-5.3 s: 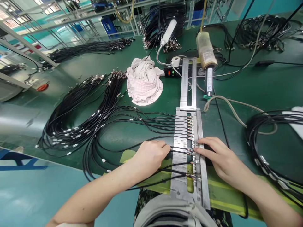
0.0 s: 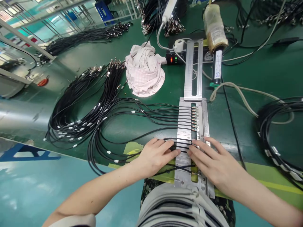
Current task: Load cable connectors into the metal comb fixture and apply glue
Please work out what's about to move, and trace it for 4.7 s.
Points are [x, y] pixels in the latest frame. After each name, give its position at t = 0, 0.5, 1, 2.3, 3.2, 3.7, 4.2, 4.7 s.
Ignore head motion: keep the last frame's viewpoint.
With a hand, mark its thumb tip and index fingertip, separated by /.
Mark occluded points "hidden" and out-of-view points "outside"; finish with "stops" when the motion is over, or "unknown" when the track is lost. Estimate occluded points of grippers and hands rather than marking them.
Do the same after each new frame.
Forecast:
black cable with metal connector: [178, 168] [177, 168] [179, 156] stops
black cable with metal connector: [184, 170] [184, 170] [184, 170] [178, 165] [179, 161] [177, 160] [177, 161] [181, 160]
left hand: [171, 153]/[179, 150] [171, 166]/[171, 167] [169, 155]/[170, 158] [169, 170]/[173, 163] [171, 164]/[170, 163] [164, 159]/[167, 159] [163, 158]/[167, 161] [166, 160]/[169, 161]
right hand: [198, 162]/[188, 154] [216, 151]/[195, 150] [222, 152]/[200, 149] [214, 151]/[195, 150] [213, 160]/[193, 160] [211, 156]/[195, 154] [212, 157]/[196, 155] [211, 160]/[192, 158]

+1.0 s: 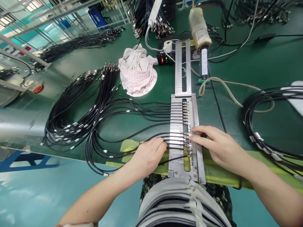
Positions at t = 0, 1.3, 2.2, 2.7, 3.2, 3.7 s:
black cable with metal connector: [174, 159] [171, 156] [171, 152] [168, 151] [168, 152] [173, 152]
left hand: [162, 148]/[164, 151] [163, 163]/[167, 157] [164, 155]/[164, 156] [157, 152]/[161, 152] [156, 151]/[160, 154] [160, 153]/[163, 154]
right hand: [210, 141]/[191, 140] [203, 141]/[186, 141] [202, 149]/[185, 151] [200, 146]/[186, 145] [201, 146]/[187, 145] [201, 149]/[184, 149]

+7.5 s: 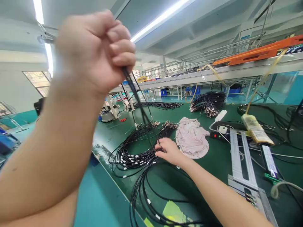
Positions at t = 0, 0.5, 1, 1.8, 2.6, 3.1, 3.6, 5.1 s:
black cable with metal connector: hidden hidden [133, 136] [224, 183] [207, 133] [244, 204] [241, 221] [241, 225]

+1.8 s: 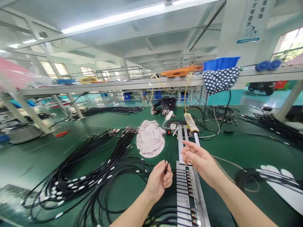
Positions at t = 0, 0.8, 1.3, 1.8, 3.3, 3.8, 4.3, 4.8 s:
black cable with metal connector: [167, 166] [151, 129] [181, 177] [182, 191] [181, 194] [178, 204] [179, 189] [179, 189]
left hand: [166, 162]/[168, 169] [151, 141]/[152, 129] [184, 177]/[184, 182] [175, 192]/[178, 193] [173, 202]/[177, 197] [172, 215]/[172, 209] [171, 197]/[169, 203] [168, 195]/[167, 203]
right hand: [186, 151]/[182, 142] [144, 124]/[143, 127] [193, 175]/[189, 170] [201, 192]/[196, 192] [191, 203]/[186, 197] [197, 200]/[190, 189] [202, 194]/[195, 186] [201, 197]/[194, 188]

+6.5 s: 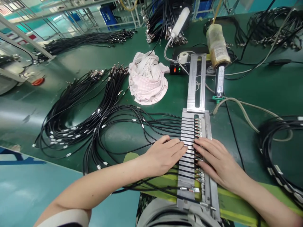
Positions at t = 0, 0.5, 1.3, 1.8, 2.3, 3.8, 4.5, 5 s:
black cable with metal connector: [183, 198] [183, 198] [183, 198] [183, 198] [183, 198] [179, 185] [186, 190] [185, 187]
left hand: [178, 155]/[186, 149] [178, 158]/[182, 153] [166, 193]/[167, 177] unknown
right hand: [199, 161]/[193, 147] [192, 161]/[190, 150] [200, 215]/[193, 193] unknown

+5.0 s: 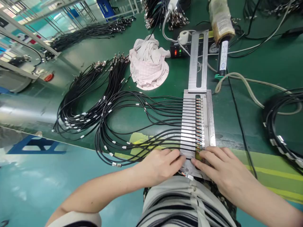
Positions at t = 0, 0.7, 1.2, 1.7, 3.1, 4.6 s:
black cable with metal connector: [187, 158] [184, 156] [191, 159] [194, 160] [186, 154] hidden
left hand: [178, 166]/[183, 158] [184, 159]/[187, 147] [188, 155]/[185, 161] [190, 156]/[189, 161] [178, 168]/[182, 163] [226, 44]/[235, 50]
right hand: [208, 165]/[192, 162] [215, 166]/[197, 162] [233, 170]/[216, 163] [230, 168]/[213, 160] [200, 170]/[190, 158] [261, 120]/[240, 118]

